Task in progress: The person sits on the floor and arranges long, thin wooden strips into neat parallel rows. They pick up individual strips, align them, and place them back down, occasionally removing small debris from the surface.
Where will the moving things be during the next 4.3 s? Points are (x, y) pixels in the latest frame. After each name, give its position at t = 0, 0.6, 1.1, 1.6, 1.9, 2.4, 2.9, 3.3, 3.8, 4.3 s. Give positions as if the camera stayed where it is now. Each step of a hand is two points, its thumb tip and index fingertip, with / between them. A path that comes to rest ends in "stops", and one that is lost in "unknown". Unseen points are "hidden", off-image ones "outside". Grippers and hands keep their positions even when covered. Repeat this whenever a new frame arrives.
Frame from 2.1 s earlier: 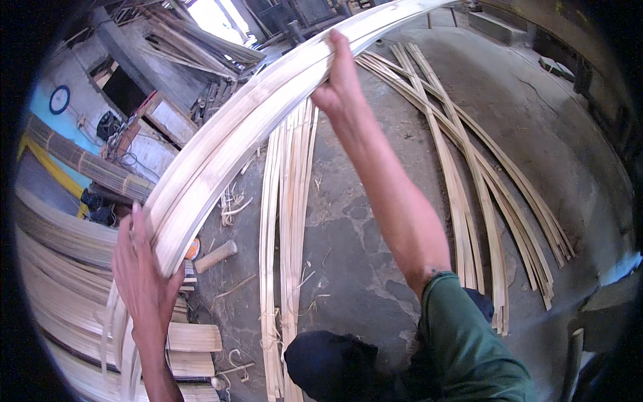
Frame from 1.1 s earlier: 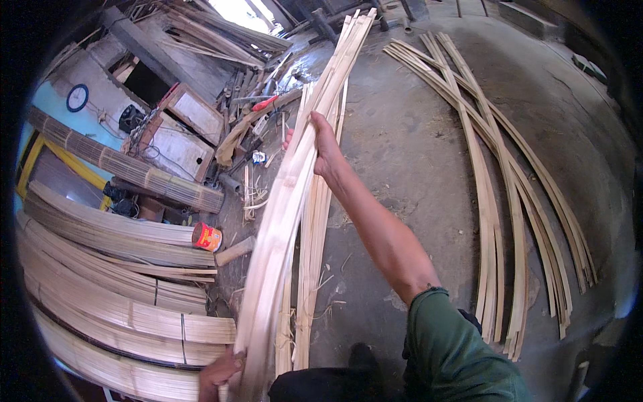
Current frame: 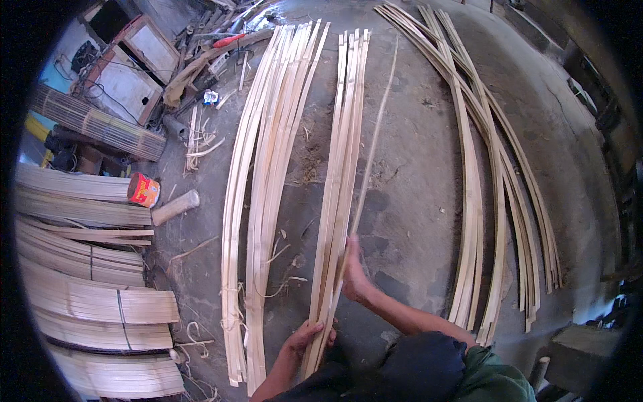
bundle of long pale wooden strips: (339, 189) (351, 186) (339, 188) (309, 146) (328, 143) (336, 161) (385, 156) (399, 157) (412, 161) (447, 188)
left hand: (320, 325)/(333, 321) (320, 325)/(339, 318) (326, 334)/(335, 321) (311, 219)/(319, 211) (326, 153)/(337, 160) (293, 259)/(317, 264) (397, 259)/(396, 258) (411, 232)/(419, 238) (423, 223)/(423, 224) (417, 230)/(432, 236)
right hand: (354, 236)/(327, 240) (318, 246)/(348, 214) (317, 257)/(313, 259) (328, 160)/(330, 155) (310, 276)/(319, 260) (322, 230)/(330, 220) (396, 275)/(401, 264) (404, 301)/(410, 292) (435, 279)/(433, 279) (429, 296)/(441, 272)

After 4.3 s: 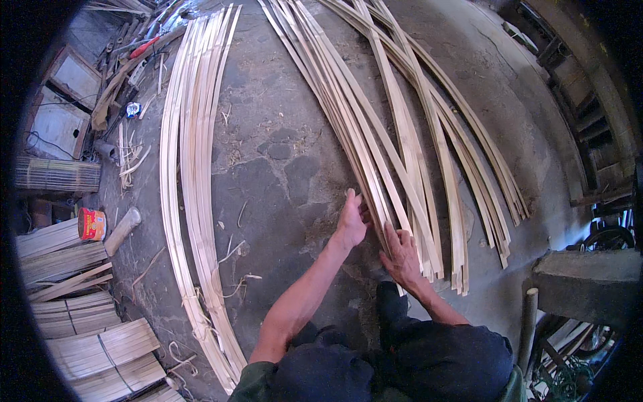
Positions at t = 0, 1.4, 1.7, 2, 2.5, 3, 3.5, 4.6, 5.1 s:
bundle of long pale wooden strips: (369, 136) (358, 117) stops
long thin wooden strip: hidden (335, 122) (334, 117) (330, 122) (330, 119) (290, 129) (286, 133) (282, 137) (282, 137)
long thin wooden strip: hidden hidden hidden hidden hidden (333, 124) (333, 124) (332, 127) (294, 135)
left hand: (352, 189)/(371, 191) (310, 226)/(310, 225) (295, 253)/(297, 249) (313, 258)/(298, 251) (324, 253)/(308, 237) (309, 238)/(304, 234) (322, 237)/(310, 229) (330, 241)/(316, 218) (328, 241)/(316, 219)
right hand: (384, 254)/(389, 226) (380, 239)/(388, 212) (390, 232)/(389, 227) (384, 234)/(383, 234) (388, 228)/(389, 222) (338, 251)/(344, 231) (337, 261)/(343, 241) (380, 239)/(384, 222) (337, 241)/(337, 225)

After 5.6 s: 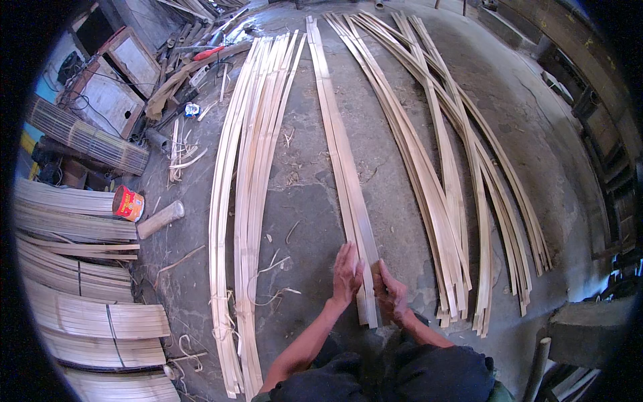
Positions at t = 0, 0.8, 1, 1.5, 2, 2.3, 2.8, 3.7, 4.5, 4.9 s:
long thin wooden strip: hidden hidden hidden hidden hidden hidden (418, 164) (372, 166) (361, 167) (346, 168)
left hand: (360, 260)/(351, 243) (350, 244)/(337, 231) (346, 246)/(332, 233) (351, 245)/(332, 226) (358, 241)/(349, 220) (361, 243)/(349, 222) (380, 259)/(366, 233) (387, 254)/(374, 228) (369, 254)/(360, 232) (346, 228)/(354, 230)
right hand: (375, 279)/(378, 261) (351, 279)/(357, 257) (347, 279)/(352, 258) (354, 288)/(358, 265) (357, 293)/(361, 273) (408, 268)/(419, 251) (441, 258)/(446, 250) (400, 263)/(404, 256) (372, 272)/(377, 251) (354, 282)/(364, 257)

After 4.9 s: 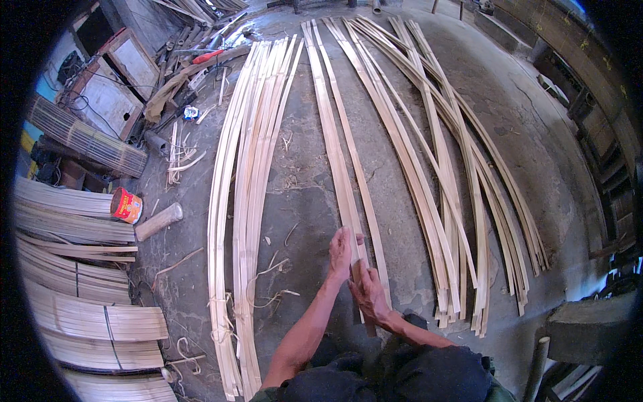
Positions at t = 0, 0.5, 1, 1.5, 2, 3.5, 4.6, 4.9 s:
long thin wooden strip: (360, 169) (360, 169) (365, 177) (360, 169) (360, 169) (349, 168) (343, 171) (343, 171)
long thin wooden strip: (345, 171) (352, 169) (385, 181) (391, 170) (381, 166) (356, 168) (367, 169) (367, 169)
long thin wooden strip: hidden hidden hidden hidden (403, 165) (383, 169) stops
left hand: (345, 230)/(353, 232) (364, 234)/(370, 236) (387, 260)/(382, 235) (394, 250)/(389, 225) (406, 256)/(403, 234) (360, 253)/(356, 232) (343, 248)/(345, 248) (343, 254)/(345, 251)
right hand: (353, 283)/(363, 258) (367, 286)/(376, 261) (405, 271)/(408, 254) (427, 264)/(432, 249) (423, 263)/(431, 249) (368, 289)/(372, 274) (347, 300)/(350, 281) (346, 308)/(353, 286)

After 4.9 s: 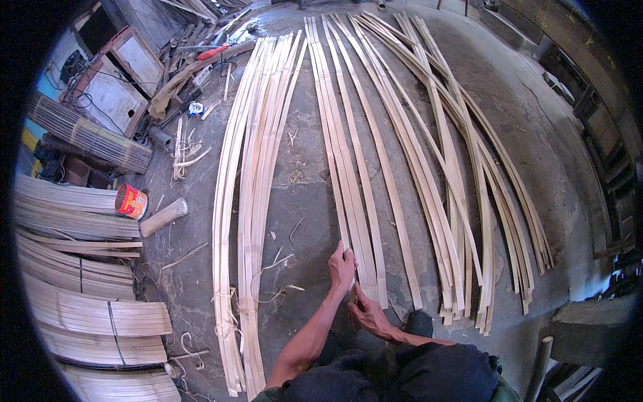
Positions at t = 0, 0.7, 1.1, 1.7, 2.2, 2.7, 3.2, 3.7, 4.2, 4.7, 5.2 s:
long thin wooden strip: (440, 159) (440, 159) (440, 159) (440, 159) (449, 160) (416, 156) (368, 159) (367, 161) (368, 161) (350, 164) (358, 165)
left hand: (348, 250)/(350, 246) (350, 247)/(349, 239) (352, 248)/(344, 236) (377, 251)/(363, 228) (383, 245)/(367, 223) (396, 231)/(379, 208) (367, 257)/(356, 234) (369, 257)/(358, 235) (349, 249)/(333, 234) (343, 236)/(346, 241) (344, 233)/(345, 238)
right hand: (350, 304)/(358, 281) (351, 303)/(358, 279) (379, 284)/(381, 270) (443, 259)/(453, 244) (471, 251)/(474, 240) (437, 254)/(440, 243) (390, 263)/(392, 255) (384, 268)/(387, 252) (385, 272)/(389, 255) (360, 265)/(362, 250) (376, 265)/(379, 248)

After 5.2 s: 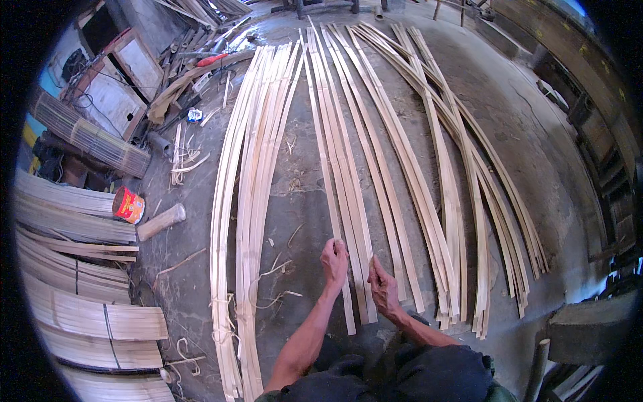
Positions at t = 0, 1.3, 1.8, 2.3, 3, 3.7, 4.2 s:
long thin wooden strip: (376, 169) (376, 169) (376, 169) (376, 169) (375, 171) (357, 174) (355, 181)
right hand: (372, 271)/(375, 255) (413, 269)/(414, 256) (414, 278)/(415, 261) (403, 282)/(410, 268) (392, 286)/(398, 267) (377, 298)/(380, 280) (376, 305)/(380, 285)

